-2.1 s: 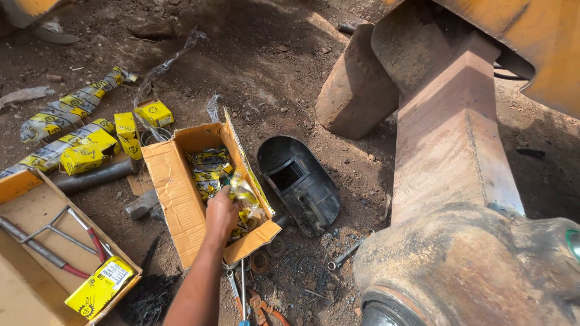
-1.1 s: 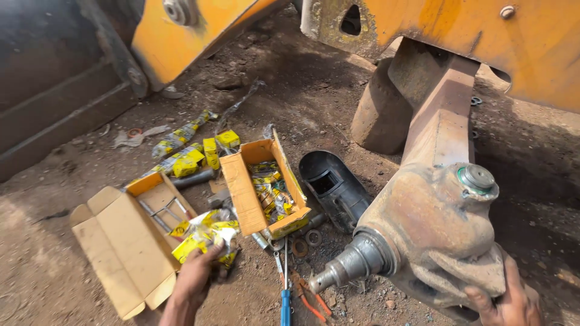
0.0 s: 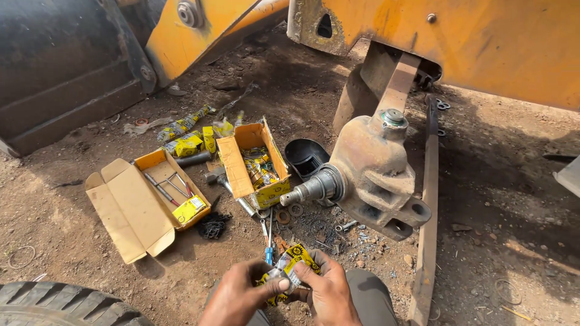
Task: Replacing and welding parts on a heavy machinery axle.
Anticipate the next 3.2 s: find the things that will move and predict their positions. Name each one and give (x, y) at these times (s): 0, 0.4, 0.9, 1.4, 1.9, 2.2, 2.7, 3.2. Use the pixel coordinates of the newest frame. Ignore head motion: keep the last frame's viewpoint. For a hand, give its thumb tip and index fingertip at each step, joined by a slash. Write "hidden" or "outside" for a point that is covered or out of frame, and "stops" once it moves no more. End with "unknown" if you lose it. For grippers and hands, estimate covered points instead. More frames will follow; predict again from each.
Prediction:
yellow plastic parts packet: (288, 269) (314, 277) (324, 261) (315, 259) (292, 291) (293, 306) (295, 291) (289, 289)
left hand: (283, 276)/(276, 274) (290, 289)/(285, 287) (301, 272)/(301, 277) (278, 266)/(283, 272) (279, 271)/(279, 275) (297, 281)/(295, 284) (285, 255)/(292, 261) (278, 261)/(280, 262)
right hand: (299, 262)/(296, 257) (332, 268)/(328, 262) (349, 266)/(345, 263) (306, 293)/(313, 251) (309, 283)/(309, 282) (309, 277)/(305, 275) (295, 249)/(289, 259) (290, 252)/(285, 261)

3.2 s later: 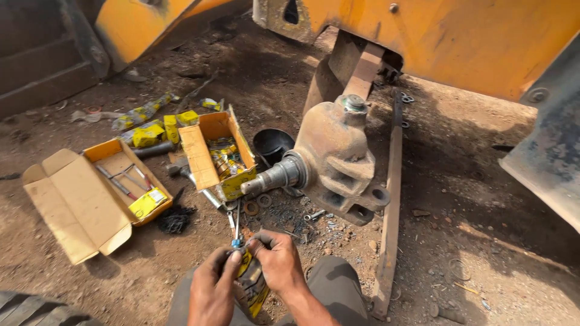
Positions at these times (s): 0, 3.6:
yellow plastic parts packet: (251, 281) (279, 252)
metal-handled hammer: (195, 184) (368, 227)
left hand: (240, 252)/(243, 254) (287, 243)/(284, 235)
right hand: (252, 242)/(247, 252) (359, 273)/(365, 237)

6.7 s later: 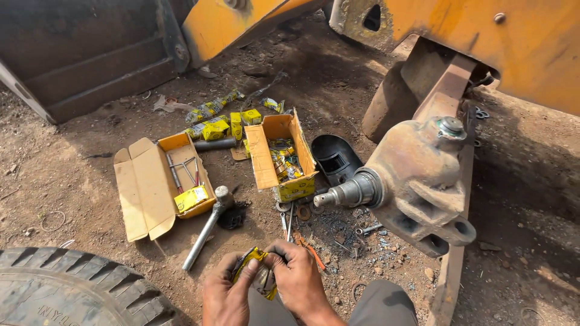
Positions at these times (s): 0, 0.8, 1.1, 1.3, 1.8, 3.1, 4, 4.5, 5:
yellow plastic parts packet: (256, 270) (295, 268) (299, 262) (303, 237) (315, 247) (369, 292) (337, 281) (320, 228) (320, 228)
brass bushing: hidden hidden hidden hidden hidden hidden (333, 301) (343, 305) (290, 297)
left hand: (255, 263)/(256, 260) (296, 286)/(298, 279) (290, 293)/(293, 286) (292, 285)/(273, 257) (312, 256)/(299, 246) (338, 283)/(340, 269) (314, 265)/(316, 257) (313, 275)/(318, 283) (295, 278)/(299, 288)
right hand: (268, 256)/(266, 262) (298, 250)/(296, 261) (309, 239)/(302, 247) (318, 232)/(314, 233) (322, 254)/(319, 238) (371, 300)/(371, 282) (349, 304)/(347, 288) (345, 314)/(353, 294) (403, 317)/(401, 308)

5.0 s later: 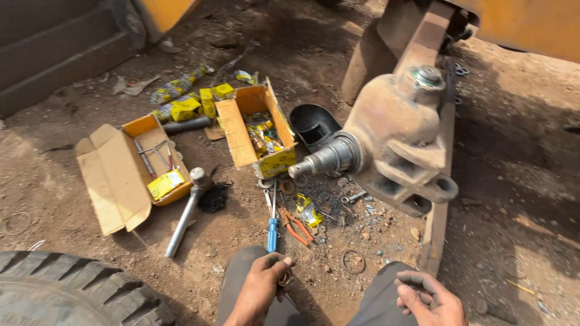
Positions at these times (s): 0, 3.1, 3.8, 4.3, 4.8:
right hand: (398, 285)/(395, 276) (392, 219)/(392, 221) (386, 227)/(387, 226) (375, 229)/(380, 237) (365, 255)/(368, 252)

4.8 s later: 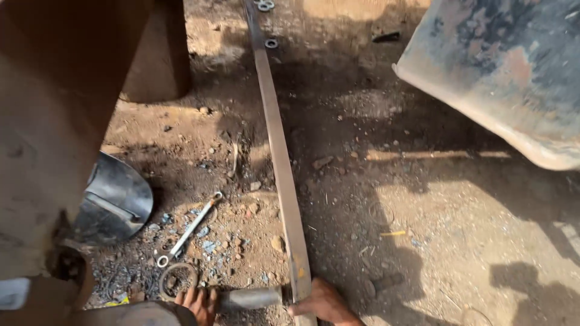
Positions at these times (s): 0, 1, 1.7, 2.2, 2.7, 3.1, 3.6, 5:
long steel link bar: (281, 163) (281, 163) (270, 187) (237, 196) (233, 214) outside outside outside
long steel pin: (233, 311) (232, 324) stops
right hand: (299, 316)/(299, 303) (289, 318)/(291, 302) (290, 315)/(301, 311) (264, 300)/(265, 301) outside/(296, 316) outside outside outside

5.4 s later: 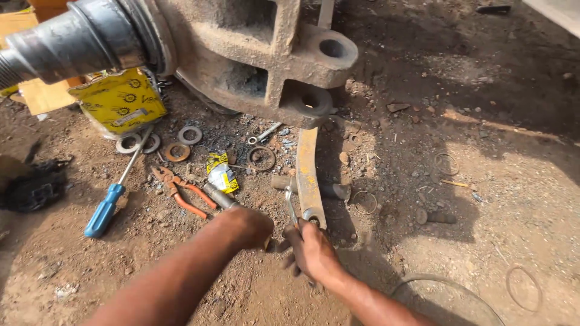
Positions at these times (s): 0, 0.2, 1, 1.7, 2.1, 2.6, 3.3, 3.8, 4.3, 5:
long steel link bar: (307, 158) (307, 158) (307, 158) (317, 130) (307, 146) (302, 150) (312, 144) (309, 142) (307, 143) (309, 148)
steel wrench: (292, 210) (294, 215) (298, 222) (295, 195) (292, 219) (296, 226) (298, 223) (270, 237) (287, 227) (304, 257)
left hand: (274, 247)/(265, 248) (291, 214)/(289, 212) (295, 223)/(301, 221) (275, 175)/(259, 163) (283, 231)/(286, 218) (298, 242)/(295, 225) (298, 232)/(295, 220) (293, 222)/(290, 231) (287, 226)/(288, 222) (301, 235)/(298, 225)
right hand: (288, 228)/(284, 235) (301, 244)/(297, 244) (330, 224)/(338, 217) (309, 196)/(307, 202) (316, 186)/(327, 182) (315, 208)/(325, 192) (323, 209)/(324, 186) (328, 207)/(325, 185) (320, 213)/(325, 191) (329, 211)/(328, 186)

